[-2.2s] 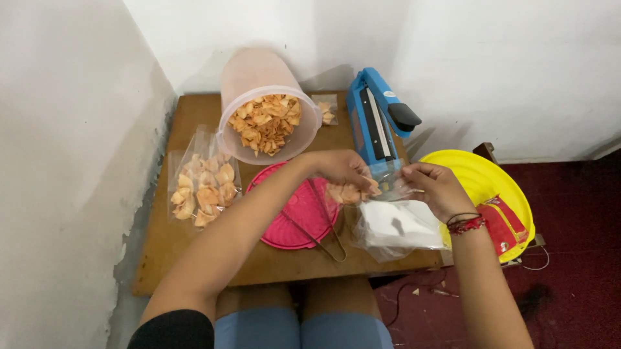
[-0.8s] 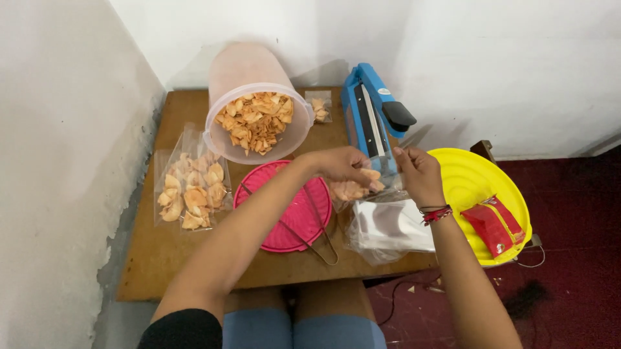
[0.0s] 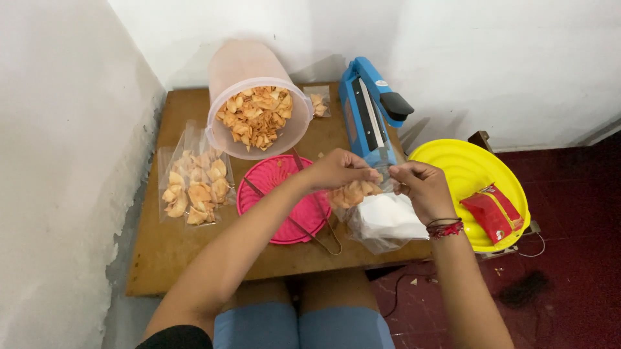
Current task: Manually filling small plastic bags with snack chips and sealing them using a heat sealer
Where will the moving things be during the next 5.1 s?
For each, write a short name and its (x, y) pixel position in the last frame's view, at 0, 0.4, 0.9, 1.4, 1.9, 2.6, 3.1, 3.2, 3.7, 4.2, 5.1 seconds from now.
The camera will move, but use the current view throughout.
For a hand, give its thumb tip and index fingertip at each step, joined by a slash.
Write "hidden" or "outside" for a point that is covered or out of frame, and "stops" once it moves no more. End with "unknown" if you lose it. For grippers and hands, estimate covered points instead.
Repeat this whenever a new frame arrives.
small clear bag of chips: (356, 192) (351, 183) (351, 141) (350, 118) (344, 115) stops
left hand: (378, 176)/(376, 179) (364, 170)/(360, 171) (373, 140)/(364, 142) (369, 139)/(349, 127) (377, 127)/(352, 121) (369, 121)/(357, 118) stops
right hand: (393, 169)/(391, 170) (386, 163)/(384, 163) (446, 130)/(440, 125) (420, 127)/(412, 98) (403, 141)/(397, 118) (397, 155)/(392, 132) (393, 161)/(390, 138) (393, 162)/(390, 139) (392, 163)/(390, 141) (395, 158)/(386, 144) (397, 157)/(386, 145)

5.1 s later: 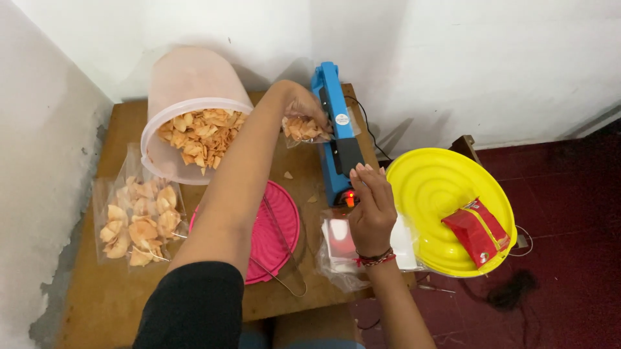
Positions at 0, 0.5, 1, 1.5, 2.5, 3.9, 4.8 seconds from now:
small clear bag of chips: (305, 129) (305, 129) (306, 131) (308, 131) (309, 130) (314, 170) (296, 268)
left hand: (334, 132)/(323, 134) (329, 130)/(317, 131) (336, 135)/(327, 134) (335, 134)/(325, 136) (338, 133)/(328, 136) (338, 168)/(330, 166) (301, 253)/(305, 244)
right hand: (362, 186)/(349, 173) (362, 186)/(348, 173) (357, 180)/(350, 170) (368, 155)/(362, 138) (343, 141)/(349, 139) (364, 167)/(363, 173) (314, 233)/(317, 232)

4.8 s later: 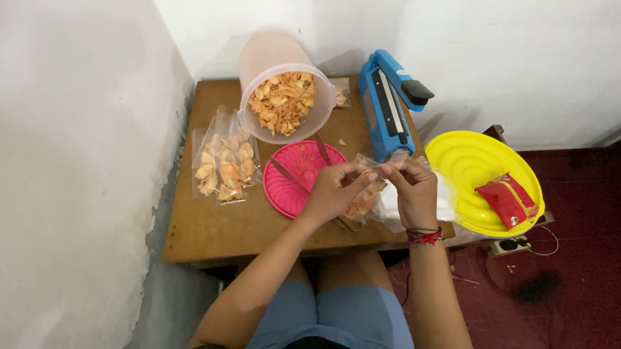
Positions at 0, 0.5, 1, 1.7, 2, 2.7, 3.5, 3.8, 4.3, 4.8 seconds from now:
small clear bag of chips: (366, 194) (354, 200) (364, 165) (349, 93) (347, 95) (326, 166) (335, 201) (338, 208) (333, 205) (331, 209)
left hand: (373, 178)/(374, 175) (357, 179)/(361, 174) (321, 170)/(313, 154) (260, 176)/(261, 170) (261, 177)/(263, 170) (306, 155)/(314, 138) (335, 187)/(335, 182) (334, 186)/(332, 180) (333, 189)/(333, 183) (329, 191)/(327, 188)
right hand: (382, 166)/(384, 166) (379, 162)/(372, 162) (382, 146)/(382, 149) (358, 71)/(353, 72) (351, 70)/(342, 66) (351, 150)/(322, 156) (348, 179)/(346, 177) (346, 179)/(345, 184) (340, 186)/(342, 175) (341, 187)/(345, 184)

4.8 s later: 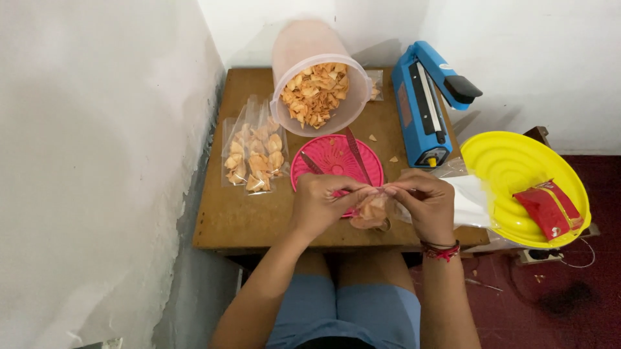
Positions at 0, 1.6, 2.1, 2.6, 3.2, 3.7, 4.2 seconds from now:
small clear bag of chips: (371, 209) (380, 90) (381, 103) stops
small clear bag of chips: (258, 170) (258, 170) (258, 170) (258, 170) (257, 170) (355, 207) (372, 212)
right hand: (383, 187)/(387, 185) (381, 86)/(385, 82) (390, 79)/(387, 77) (399, 158)/(398, 151) (415, 195)/(409, 190) (376, 197)/(372, 181) (391, 192)/(383, 196)

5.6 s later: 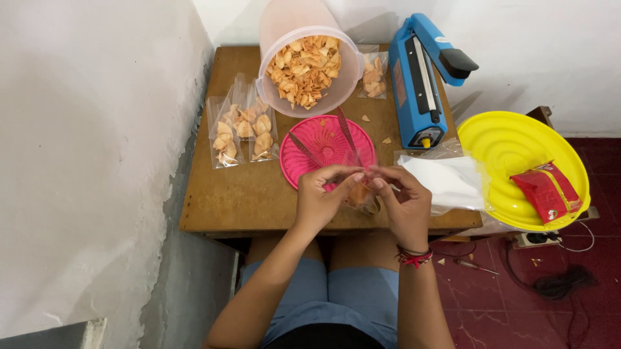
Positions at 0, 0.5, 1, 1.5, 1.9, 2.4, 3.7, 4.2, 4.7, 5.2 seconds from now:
small clear bag of chips: (359, 190) (355, 198) (353, 205) (373, 198) (380, 184) (375, 181) (361, 134) (360, 135) (430, 165) (448, 177)
left hand: (364, 176)/(364, 168) (358, 172)/(359, 174) (363, 175)/(366, 178) (385, 189)/(384, 174) (399, 163)/(401, 159) (386, 159)/(391, 159) (378, 119)/(381, 124) (368, 116)/(373, 119) (421, 144)/(429, 141) (437, 154)/(436, 137)
right hand: (376, 175)/(372, 170) (386, 172)/(380, 173) (391, 177)/(388, 172) (409, 168)/(405, 166) (424, 162)/(422, 162) (405, 168)/(404, 167) (449, 128)/(469, 121) (467, 145)/(475, 137) (449, 168)/(447, 156) (458, 168)/(460, 157)

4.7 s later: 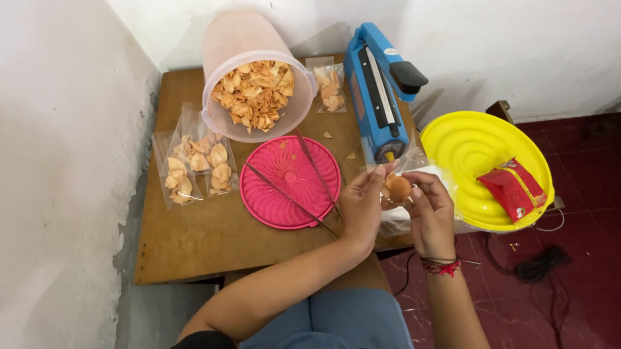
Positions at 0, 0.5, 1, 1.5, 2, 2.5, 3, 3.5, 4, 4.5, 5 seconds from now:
small clear bag of chips: (394, 186) (413, 199) (429, 158) (432, 101) (428, 81) (430, 82) (418, 81) (414, 82) stops
left hand: (380, 168)/(389, 163) (396, 180)/(393, 161) (377, 151)/(383, 149) (353, 108)/(366, 62) (354, 90)/(382, 43) (390, 115)/(426, 63) (404, 151)/(423, 109) (406, 164)/(424, 120) (408, 169)/(421, 126) (424, 179)/(415, 133) (414, 190)/(415, 130)
right hand: (413, 188)/(409, 174) (421, 186)/(422, 175) (432, 146)/(424, 136) (425, 87)/(418, 83) (408, 66)/(403, 69) (405, 66)/(400, 69) (402, 71)/(400, 71) (402, 72)/(398, 71) (401, 73)/(398, 73) (401, 73)/(395, 70) (426, 62)/(415, 68)

